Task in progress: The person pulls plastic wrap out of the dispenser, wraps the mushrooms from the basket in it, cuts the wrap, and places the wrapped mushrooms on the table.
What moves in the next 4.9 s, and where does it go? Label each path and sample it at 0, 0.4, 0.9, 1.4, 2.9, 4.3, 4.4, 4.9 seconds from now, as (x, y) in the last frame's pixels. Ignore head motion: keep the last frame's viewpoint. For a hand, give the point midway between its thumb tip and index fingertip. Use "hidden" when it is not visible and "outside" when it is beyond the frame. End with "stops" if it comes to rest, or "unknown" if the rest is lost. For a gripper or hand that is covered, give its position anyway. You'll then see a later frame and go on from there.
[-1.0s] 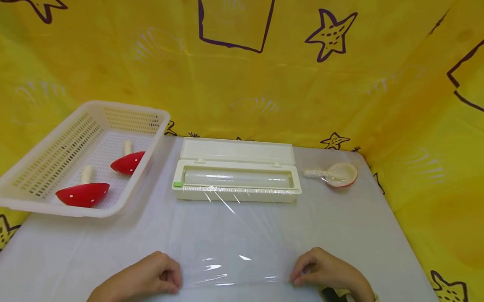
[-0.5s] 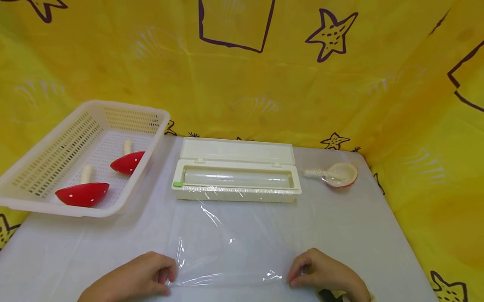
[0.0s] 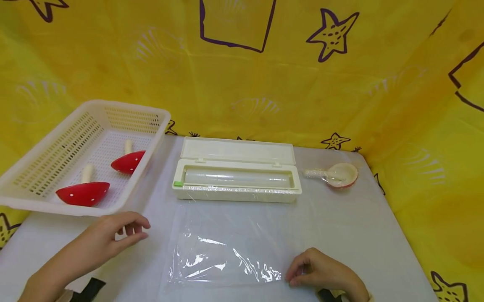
red-capped toy mushroom: (84, 190) (84, 190) (89, 190) (85, 188) (109, 170) (217, 223) (223, 225) (242, 228)
clear plastic wrap sheet: (231, 246) (230, 246) (230, 246) (231, 245) (231, 245) (238, 248) (241, 249) (257, 252)
left hand: (143, 237) (108, 202) (92, 195) (71, 189) (95, 177) (212, 236) (220, 239) (244, 240)

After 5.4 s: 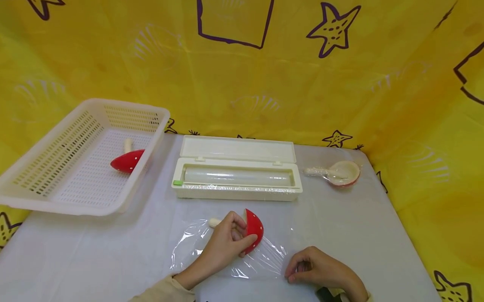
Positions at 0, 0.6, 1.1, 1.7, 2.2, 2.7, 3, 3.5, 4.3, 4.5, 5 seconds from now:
red-capped toy mushroom: (248, 230) (251, 229) (250, 231) (250, 230) (250, 230) (250, 230) (251, 227) (249, 215) stops
clear plastic wrap sheet: (261, 252) (261, 254) (237, 254) (233, 246) (234, 245) (234, 240) (234, 233) (233, 219) (234, 212) (235, 210) (234, 217)
left hand: (249, 235) (257, 233) (235, 241) (188, 271) (173, 281) (179, 259) (179, 243) (185, 214) (200, 197) (206, 202) (215, 217)
right hand: (287, 283) (287, 283) (287, 283) (286, 283) (288, 283) (289, 270) (291, 259) (284, 228) (271, 202) (270, 202) (259, 212)

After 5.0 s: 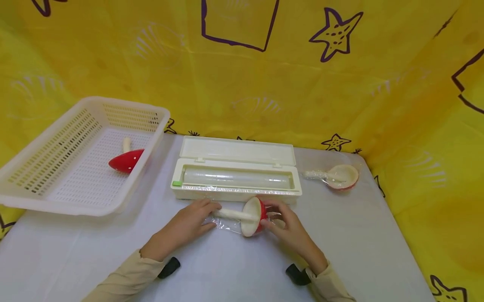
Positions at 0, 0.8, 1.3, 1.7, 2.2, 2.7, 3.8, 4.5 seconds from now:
red-capped toy mushroom: (247, 216) (250, 218) (253, 219) (254, 207) (257, 198) (260, 178) (260, 169) (261, 163)
clear plastic wrap sheet: (233, 219) (235, 220) (235, 217) (237, 205) (240, 197) (242, 181) (242, 169) (243, 163)
left hand: (214, 219) (214, 222) (216, 220) (220, 218) (223, 202) (223, 181) (223, 171) (221, 167)
right hand: (258, 214) (259, 223) (261, 224) (263, 212) (259, 203) (259, 180) (257, 170) (257, 163)

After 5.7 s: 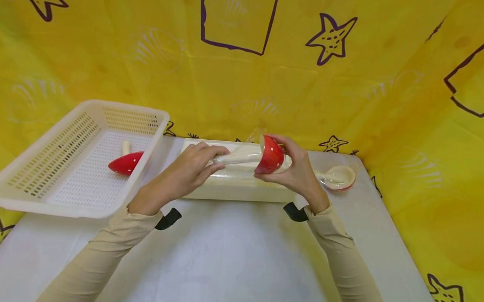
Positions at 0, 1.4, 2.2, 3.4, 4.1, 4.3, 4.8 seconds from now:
red-capped toy mushroom: (262, 156) (266, 150) (267, 140) (271, 134) (267, 162) (266, 171) (264, 199)
clear plastic wrap sheet: (244, 156) (246, 150) (248, 139) (251, 132) (246, 162) (244, 170) (243, 199)
white plastic wrap dispenser: (237, 177) (237, 179) (235, 186) (236, 187) (235, 195) (235, 198) (234, 190)
left hand: (222, 162) (223, 154) (222, 147) (224, 141) (219, 168) (218, 177) (218, 205)
right hand: (259, 157) (263, 149) (265, 139) (268, 133) (263, 163) (262, 172) (260, 199)

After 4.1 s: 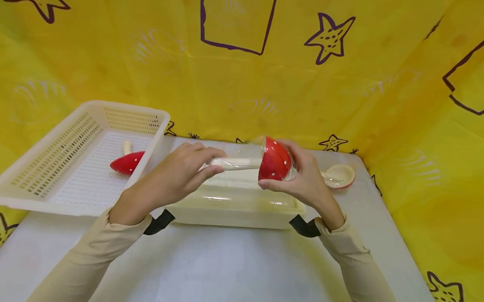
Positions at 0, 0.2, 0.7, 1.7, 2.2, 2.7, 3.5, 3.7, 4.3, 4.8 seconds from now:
red-capped toy mushroom: (266, 161) (265, 170) (264, 197) (254, 260) (248, 261) (243, 261) stops
clear plastic wrap sheet: (246, 160) (244, 169) (242, 197) (233, 254) (233, 257) (228, 260) (227, 257) stops
left hand: (219, 166) (218, 175) (218, 203) (215, 274) (214, 270) (212, 274) (199, 257) (187, 240) (169, 215) (174, 217)
right hand: (263, 162) (261, 171) (260, 198) (251, 263) (253, 263) (259, 265) (257, 263) (255, 259) (260, 242) (228, 217)

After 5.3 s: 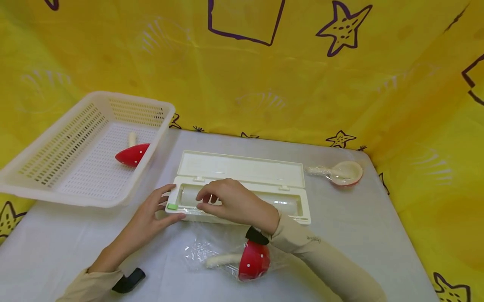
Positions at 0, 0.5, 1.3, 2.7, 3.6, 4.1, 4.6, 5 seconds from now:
green sliding cutter: (172, 206) (173, 207) (172, 206) (203, 208) (228, 211) (245, 212) (258, 213) (272, 215)
right hand: (193, 207) (175, 208) (172, 209) (204, 212) (230, 215) (247, 216) (262, 218) (276, 219)

